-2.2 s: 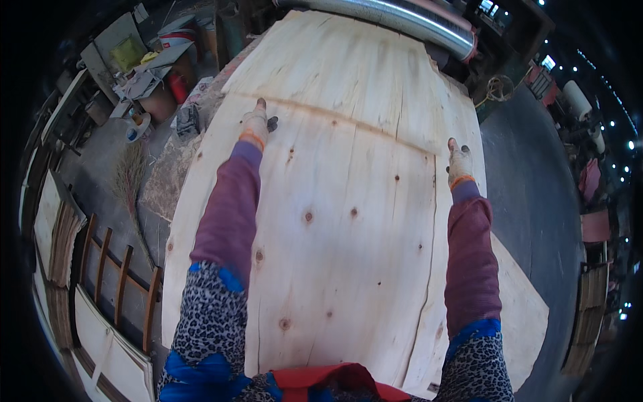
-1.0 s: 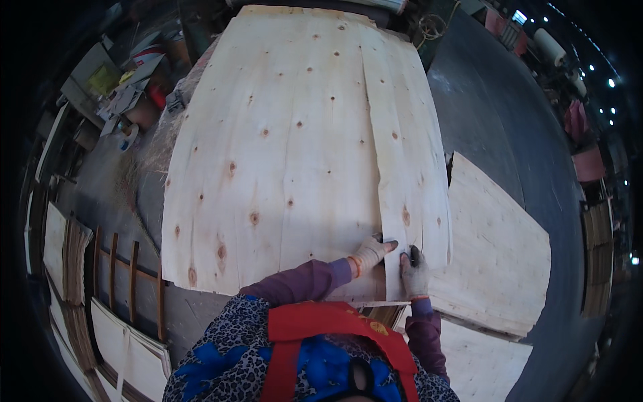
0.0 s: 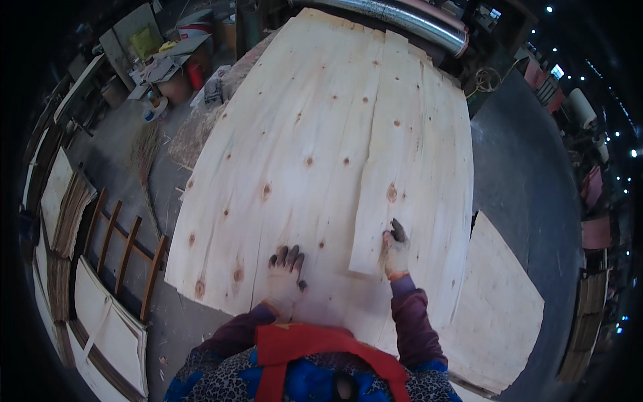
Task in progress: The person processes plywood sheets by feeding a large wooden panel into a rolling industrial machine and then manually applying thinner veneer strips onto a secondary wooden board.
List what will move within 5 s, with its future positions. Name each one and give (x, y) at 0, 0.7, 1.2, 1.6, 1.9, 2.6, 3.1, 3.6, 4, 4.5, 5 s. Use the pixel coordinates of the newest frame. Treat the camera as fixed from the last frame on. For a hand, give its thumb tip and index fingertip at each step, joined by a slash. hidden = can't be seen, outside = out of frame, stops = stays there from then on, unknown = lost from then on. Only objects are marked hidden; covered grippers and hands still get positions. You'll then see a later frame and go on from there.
narrow veneer strip: (396, 143) (374, 56) (366, 41) hidden hidden hidden hidden hidden hidden hidden hidden
wide knotty veneer sheet: (286, 161) (286, 161) (286, 161) (264, 162) (277, 159) (307, 105) (322, 67) hidden hidden hidden hidden
plain pale veneer panel: hidden hidden hidden hidden hidden (365, 224) (365, 224) (365, 224) (372, 231) (389, 200) (416, 211)
left hand: (304, 283)/(302, 255) (303, 289)/(302, 264) (297, 284)/(294, 257) (261, 286)/(248, 265) (200, 304)/(196, 298) (236, 182)/(245, 171) (310, 88)/(310, 85) (299, 212)/(303, 210) (255, 278)/(259, 281) (258, 307)/(273, 313) (362, 338)/(368, 319)
right hand: (386, 233)/(391, 219) (377, 101)/(386, 100) (329, 245)/(330, 239) (299, 233)/(301, 236) (315, 209)/(313, 214) (394, 252)/(388, 250) (421, 300)/(416, 296) (404, 353)/(407, 349) (417, 344)/(409, 345) (450, 342)/(438, 333) (415, 349)/(394, 341)

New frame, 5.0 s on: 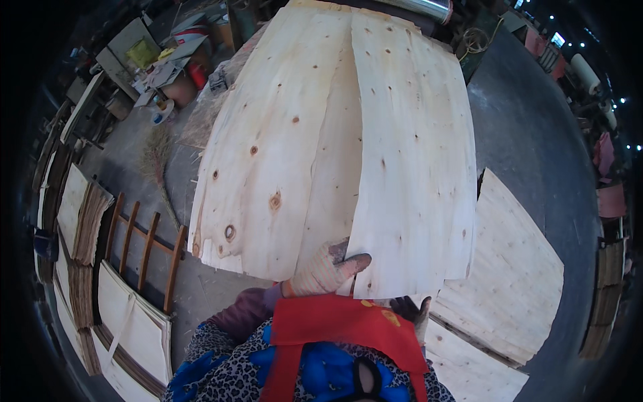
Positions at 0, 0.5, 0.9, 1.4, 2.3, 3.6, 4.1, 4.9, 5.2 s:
plain pale veneer panel: (412, 151) (353, 87) (345, 59) (344, 29) hidden hidden hidden hidden hidden
knotty veneer panel with chipped corner: (266, 141) (266, 141) (266, 141) (269, 154) (290, 130) (306, 43) hidden hidden hidden
long pale veneer strip: hidden hidden hidden (349, 134) (349, 134) (349, 134) (349, 134) (294, 139) (293, 130)
left hand: (365, 260)/(370, 242) (294, 167)/(297, 165) (222, 212)/(225, 209) (204, 238)/(194, 237) (225, 260)/(212, 247) (282, 68)/(288, 72) (313, 164)/(310, 162) (282, 158)/(277, 156) (266, 214)/(281, 207)
right hand: (431, 298)/(410, 293) (396, 191)/(385, 190) (369, 105)/(358, 108) (328, 180)/(325, 182) (331, 184)/(325, 187) (378, 212)/(373, 209) (420, 267)/(432, 261) (405, 228)/(408, 222) (389, 260)/(384, 250)

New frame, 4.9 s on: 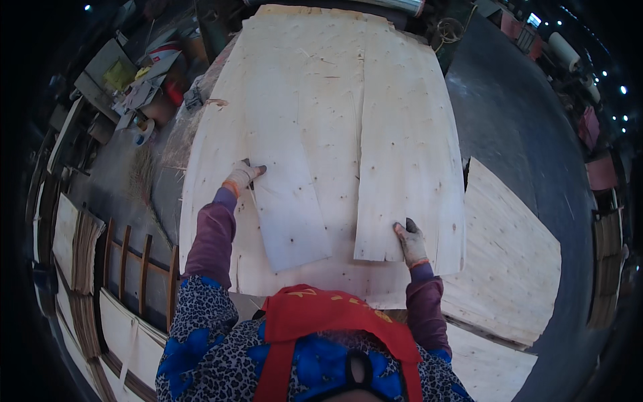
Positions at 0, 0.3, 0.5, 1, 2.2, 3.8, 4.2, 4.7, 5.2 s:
long pale veneer strip: (276, 151) (274, 143) (274, 133) (235, 97) (291, 30) hidden hidden hidden hidden
long pale veneer strip: (394, 141) (385, 137) (386, 129) (396, 82) (372, 29) hidden hidden hidden hidden
large veneer sheet with split edge: (332, 151) (332, 151) (332, 151) (332, 151) (332, 151) (303, 241) (275, 221) (207, 239) (148, 296)
left hand: (266, 171)/(262, 169) (256, 229)/(270, 220) (291, 235)/(277, 224) (205, 156)/(202, 150) (311, 181)/(308, 156) (291, 336)/(288, 315) (299, 340)/(289, 316) (304, 353)/(289, 329) (328, 354)/(298, 332)
right hand: (396, 228)/(398, 222) (383, 262)/(376, 252) (380, 244)/(384, 236) (432, 181)/(434, 178) (362, 224)/(370, 201) (435, 229)/(429, 222) (421, 193)/(423, 189) (350, 149)/(355, 139) (149, 201)/(167, 166)

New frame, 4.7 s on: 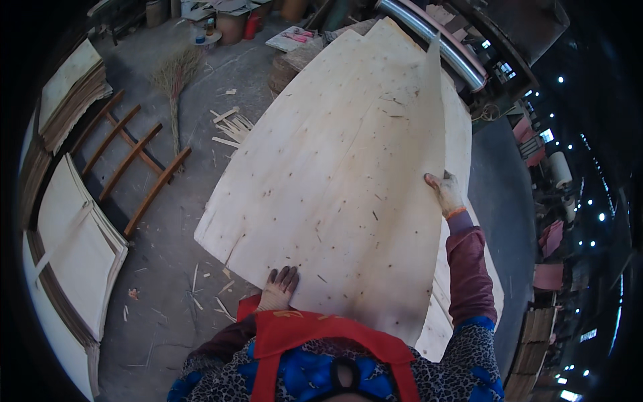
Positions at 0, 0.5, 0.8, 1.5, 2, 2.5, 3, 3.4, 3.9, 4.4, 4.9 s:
large veneer sheet with split edge: (342, 176) (340, 177) (337, 140) (320, 150) (370, 151) (402, 135) (408, 92) (410, 95) (390, 150) (379, 175) (390, 152)
veneer strip with large knot: hidden hidden hidden hidden hidden (427, 235) (427, 235) (427, 235) (427, 235) (427, 235) (444, 218)
left hand: (297, 300)/(296, 275) (312, 308)/(300, 280) (301, 263)/(286, 249) (167, 239)/(179, 225) (241, 217)/(247, 209) (295, 163)/(291, 157) (348, 87)/(348, 91) (325, 112)/(322, 115) (283, 174)/(282, 182) (292, 186)/(271, 194) (300, 190)/(278, 181)
right hand: (428, 175)/(428, 171) (414, 152)/(411, 138) (425, 83)/(424, 78) (414, 166)/(421, 161) (406, 246)/(401, 241) (420, 222)/(418, 222) (452, 160)/(450, 162) (437, 198)/(438, 195) (415, 261)/(414, 259) (395, 298)/(396, 297) (439, 278)/(435, 273)

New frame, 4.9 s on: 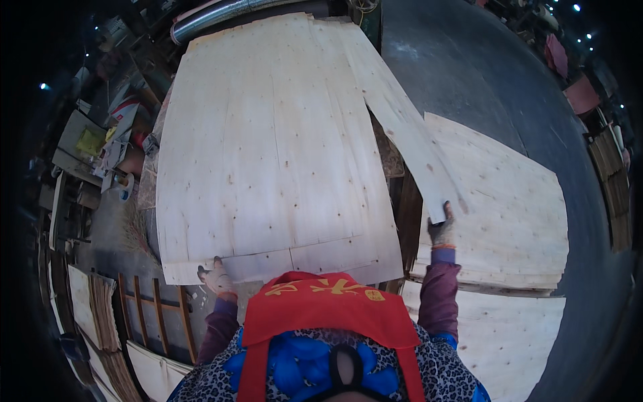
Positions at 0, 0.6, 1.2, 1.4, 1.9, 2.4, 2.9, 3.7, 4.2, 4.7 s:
large veneer sheet with split edge: (261, 141) (245, 131) stops
veneer strip with large knot: (407, 126) (461, 174) (389, 129) (334, 127) (311, 172) (266, 168) (248, 153) (253, 146) (255, 145) (232, 150)
broad plain veneer strip: hidden hidden hidden hidden hidden hidden (390, 222) (382, 127) (466, 87) (389, 111)
left hand: (218, 257)/(202, 264) (433, 159)/(438, 166) (384, 174)/(374, 166) (326, 174)/(325, 174) (249, 211)/(253, 208) (249, 229)/(246, 223) (235, 243)/(233, 241) (233, 228)/(234, 227) (235, 228)/(234, 227) (213, 233)/(211, 231)
right hand: (449, 204)/(442, 200) (487, 305)/(483, 294) (434, 289)/(427, 279) (389, 267)/(387, 254) (352, 268)/(339, 265) (328, 273)/(322, 271) (390, 271)/(380, 266) (439, 208)/(442, 202) (603, 241)/(601, 225) (486, 236)/(483, 224)

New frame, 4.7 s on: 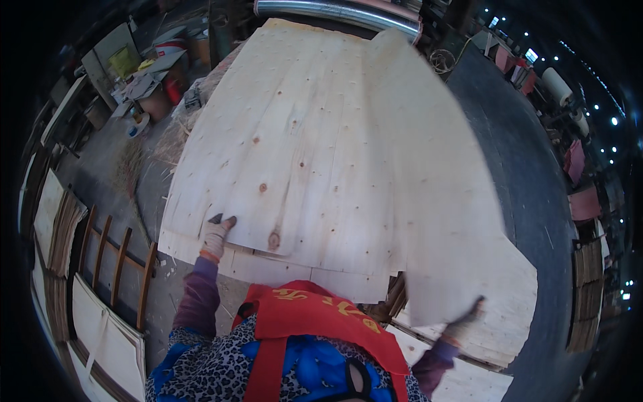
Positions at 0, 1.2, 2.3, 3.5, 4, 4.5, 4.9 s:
large veneer sheet with split edge: (327, 146) (327, 146) (327, 146) (284, 153) (291, 127) (287, 106) (295, 68)
veneer strip with large knot: (276, 146) (259, 66) hidden hidden hidden hidden hidden
broad plain veneer strip: (442, 181) (370, 83) hidden hidden hidden hidden hidden
left hand: (235, 221)/(231, 217) (216, 94)/(214, 98) (194, 193)/(194, 191) (188, 222)/(198, 216) (190, 222)/(197, 219) (168, 165)/(172, 165) (180, 83)/(183, 87)
right hand: (481, 304)/(479, 294) (406, 136)/(408, 137) (350, 210)/(344, 210) (379, 266)/(366, 257) (409, 253)/(404, 247) (427, 205)/(426, 200) (427, 108)/(419, 116)

